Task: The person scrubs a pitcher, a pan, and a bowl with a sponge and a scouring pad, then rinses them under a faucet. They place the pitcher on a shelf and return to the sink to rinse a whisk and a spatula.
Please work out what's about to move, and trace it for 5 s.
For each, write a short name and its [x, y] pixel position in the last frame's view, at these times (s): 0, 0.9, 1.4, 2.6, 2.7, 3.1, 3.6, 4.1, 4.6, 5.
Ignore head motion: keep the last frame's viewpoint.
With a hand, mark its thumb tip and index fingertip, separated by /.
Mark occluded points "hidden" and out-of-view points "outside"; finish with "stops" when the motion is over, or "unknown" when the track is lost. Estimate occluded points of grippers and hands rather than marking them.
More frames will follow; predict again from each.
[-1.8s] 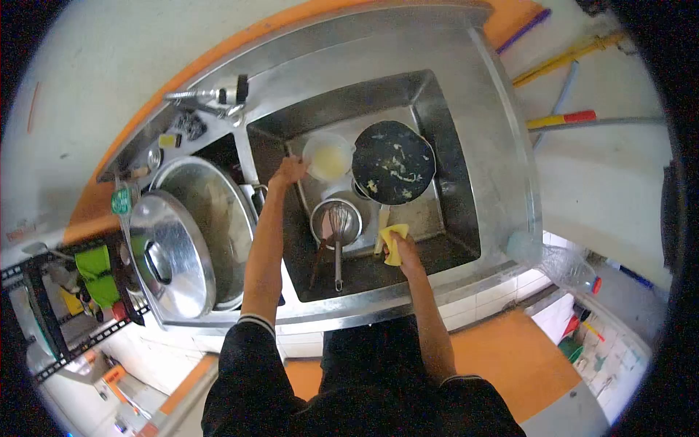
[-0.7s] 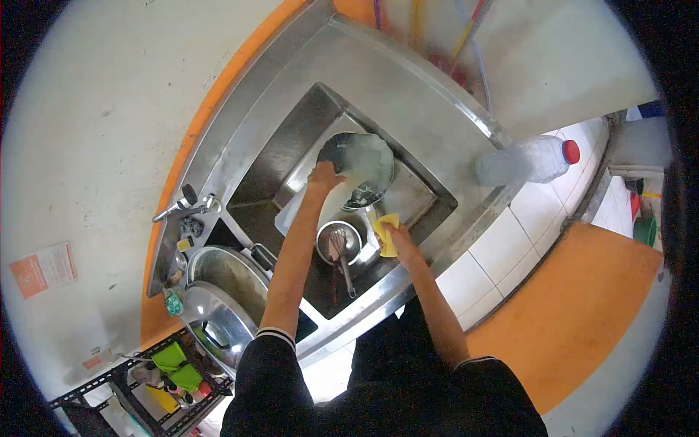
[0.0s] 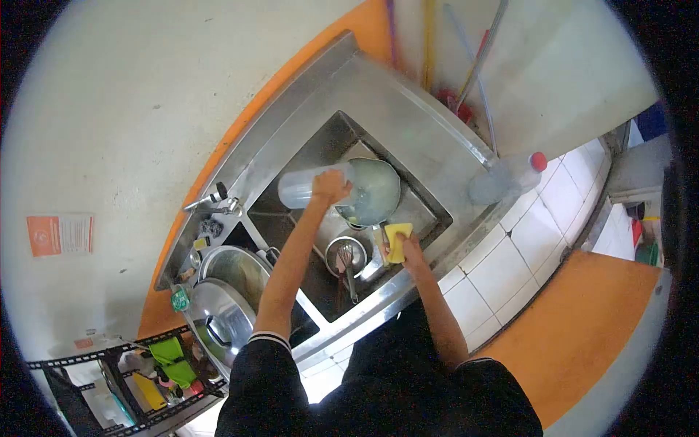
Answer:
translucent plastic pitcher: [309, 186] [318, 222] [312, 247] [314, 245] [316, 241] [284, 252] [274, 250] [284, 244] [274, 256] [276, 248]
yellow sponge: [396, 241] [310, 217] [325, 250] [278, 240] [277, 230] [269, 245] [264, 243] [260, 242] hidden hidden
left hand: [345, 184]/[337, 184] [291, 225]/[299, 228] [294, 236]/[299, 240] [362, 286]/[352, 289] [355, 291]/[344, 292] [281, 259]/[250, 258] [256, 266]/[251, 246] [266, 259]/[260, 241] [244, 261]/[231, 251] [239, 268]/[233, 247]
right hand: [399, 232]/[395, 231] [305, 222]/[312, 225] [313, 237]/[317, 248] [279, 249]/[279, 240] [277, 244]/[276, 233] [298, 256]/[295, 242] [283, 260]/[278, 243] [275, 252]/[269, 238] [270, 264]/[264, 249] [261, 256]/[257, 241]

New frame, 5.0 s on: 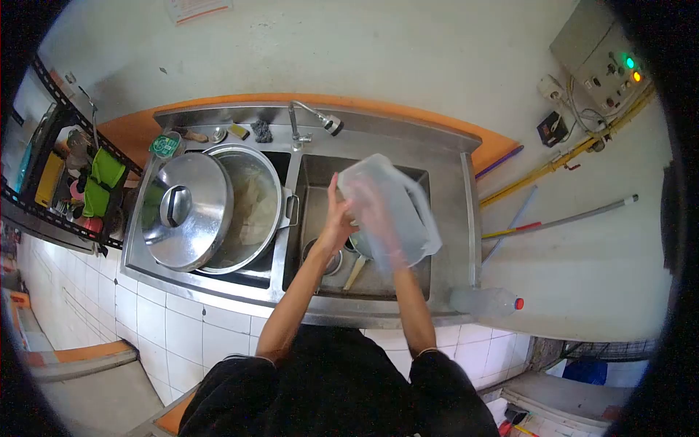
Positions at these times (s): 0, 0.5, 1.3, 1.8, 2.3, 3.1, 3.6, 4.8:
translucent plastic pitcher: [388, 212] [383, 207] [363, 202] [374, 195] [372, 195] [383, 229] [372, 236] [345, 196]
yellow sponge: hidden hidden [340, 216] [369, 220] [370, 206] [353, 211] [344, 214] [396, 245]
left hand: [355, 195]/[340, 175] [356, 181]/[357, 177] [324, 173]/[346, 171] [367, 178]/[358, 156] [365, 197]/[335, 190] [384, 265]/[379, 240] [380, 270]/[365, 265] [330, 210]/[329, 215]
right hand: [357, 203]/[358, 190] [359, 208]/[360, 194] [340, 236]/[343, 216] [364, 225]/[373, 220] [376, 191]/[363, 194] [358, 228]/[352, 216] [344, 229]/[344, 221] [405, 238]/[396, 238]

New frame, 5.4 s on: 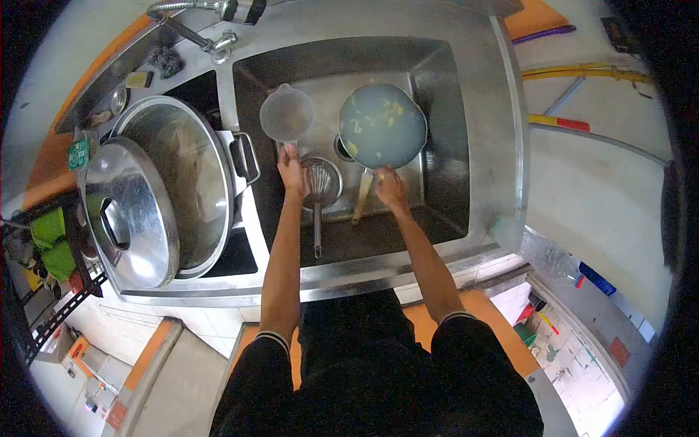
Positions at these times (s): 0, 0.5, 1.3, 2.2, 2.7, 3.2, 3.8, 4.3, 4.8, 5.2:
yellow sponge: [372, 158] [344, 147] [335, 173] [345, 179] [345, 179] [345, 179] [339, 169] [335, 179] stops
steel wool scouring pad: [165, 60] [165, 60] [165, 60] [165, 60] [157, 70] [398, 195] [404, 184] [405, 188] [417, 193] [422, 195]
left hand: [291, 144]/[296, 141] [292, 151]/[288, 148] [304, 238]/[304, 229] [316, 243]/[318, 234] [319, 266]/[324, 262] [378, 225]/[358, 210] [355, 171]/[334, 180] [372, 186]/[350, 173] [371, 184]/[357, 187] [372, 181]/[355, 183]
right hand: [383, 181]/[379, 172] [340, 144]/[339, 127] [333, 177]/[340, 167] [143, 90]/[138, 78] [148, 87]/[145, 55] [393, 191]/[405, 183] [400, 189]/[408, 178] [403, 196]/[412, 182] [418, 204]/[425, 189] [423, 205]/[430, 190]

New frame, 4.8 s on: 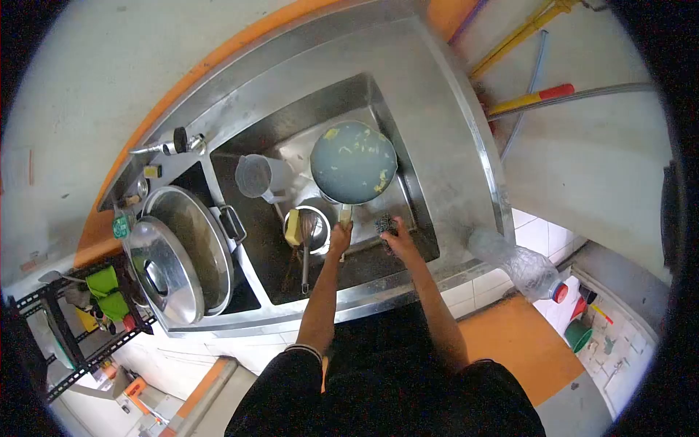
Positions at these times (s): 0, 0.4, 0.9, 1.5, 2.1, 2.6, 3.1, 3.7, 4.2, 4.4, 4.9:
green and black frying pan with wooden handle: [353, 163] [353, 159] [351, 159] [348, 151] [352, 154] [355, 160] [356, 157] [359, 158] [357, 148] [355, 147] [345, 154]
steel wool scouring pad: [386, 224] [389, 225] [393, 230] [395, 229] [393, 228] [394, 216] [388, 216] [387, 222] [367, 147] [358, 145] [383, 146]
left hand: [352, 222]/[343, 227] [350, 220]/[340, 223] [347, 220]/[333, 219] [333, 208]/[319, 202] [342, 196]/[330, 205] [343, 188]/[341, 199] [336, 172]/[335, 179] [335, 170]/[334, 176] [331, 166]/[335, 171] [327, 172]/[337, 174] [324, 177]/[328, 182]
right hand: [383, 235]/[392, 219] [386, 235]/[395, 218] [390, 239]/[398, 224] [394, 238]/[402, 222] [389, 237]/[399, 221] [388, 220]/[401, 216] [385, 216]/[393, 211] [383, 226]/[393, 217] [365, 159]/[366, 150] [361, 158]/[356, 146] [382, 153]/[390, 144]

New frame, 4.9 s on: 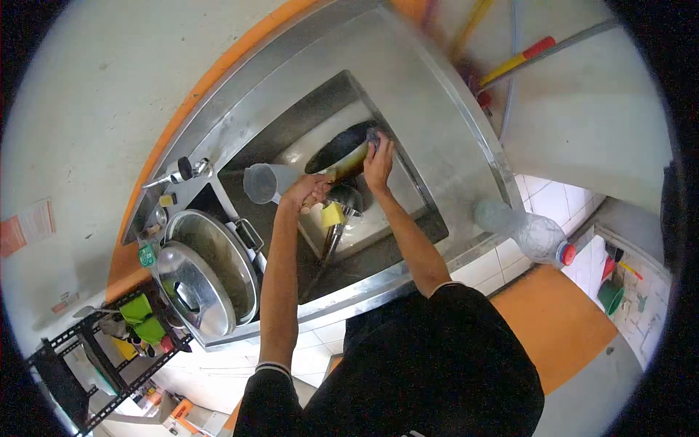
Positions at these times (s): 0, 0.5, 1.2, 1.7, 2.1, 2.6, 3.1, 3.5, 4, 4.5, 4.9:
green and black frying pan with wooden handle: [341, 152] [341, 145] [342, 155] [343, 158] [343, 162] [343, 165] [330, 169] [327, 173] [326, 178] [321, 189] [324, 203]
steel wool scouring pad: [374, 138] [346, 151] [351, 179] [364, 185] [356, 190] [368, 188] [382, 193] [331, 227] [348, 222] [300, 222] [299, 221]
left hand: [323, 177]/[327, 181] [320, 181]/[326, 179] [337, 202]/[337, 208] [346, 205]/[344, 218] [347, 207]/[345, 217] [344, 205]/[340, 217] [338, 255]/[332, 250] [339, 267]/[329, 264] [336, 271]/[324, 265] [316, 278]/[306, 273] [310, 287]/[305, 281]
right hand: [373, 144]/[379, 134] [350, 161]/[348, 150] [357, 183]/[355, 174] [374, 189]/[365, 179] [369, 197]/[353, 187] [377, 197]/[370, 185] [387, 201]/[387, 183] [338, 231]/[333, 221] [351, 229]/[342, 220] [315, 229]/[291, 227] [317, 223]/[299, 218]

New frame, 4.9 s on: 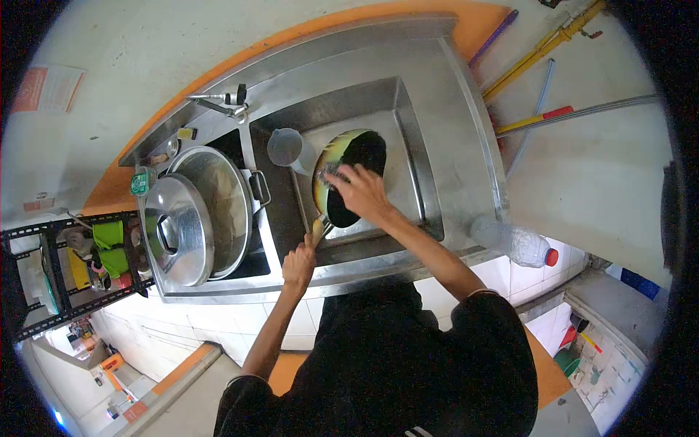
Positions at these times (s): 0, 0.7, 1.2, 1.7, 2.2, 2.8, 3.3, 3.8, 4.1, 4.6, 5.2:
green and black frying pan with wooden handle: [349, 175] [348, 179] [345, 191] [322, 203] [324, 224] [331, 213] [334, 214] [333, 220] [338, 228] stops
steel wool scouring pad: [332, 175] [370, 163] [402, 155] [350, 201] [352, 213] [349, 220] [374, 189] [366, 193] [378, 200] [368, 197] [371, 190]
left hand: [310, 249]/[307, 241] [289, 234]/[292, 222] [271, 222]/[275, 218] [261, 229]/[263, 227] [267, 237]/[267, 239] [264, 243]/[266, 236] [270, 246]/[272, 246] [266, 246]/[267, 248] [264, 258]/[269, 250] [270, 273]/[274, 267] [317, 289]/[307, 300]
right hand: [347, 182]/[334, 172] [377, 174]/[374, 166] [404, 162]/[404, 154] [355, 212]/[353, 204] [368, 212]/[366, 206] [353, 226]/[353, 220] [375, 196]/[375, 190] [368, 200]/[368, 197] [380, 205]/[381, 199] [379, 208]/[369, 202] [378, 203]/[369, 194]

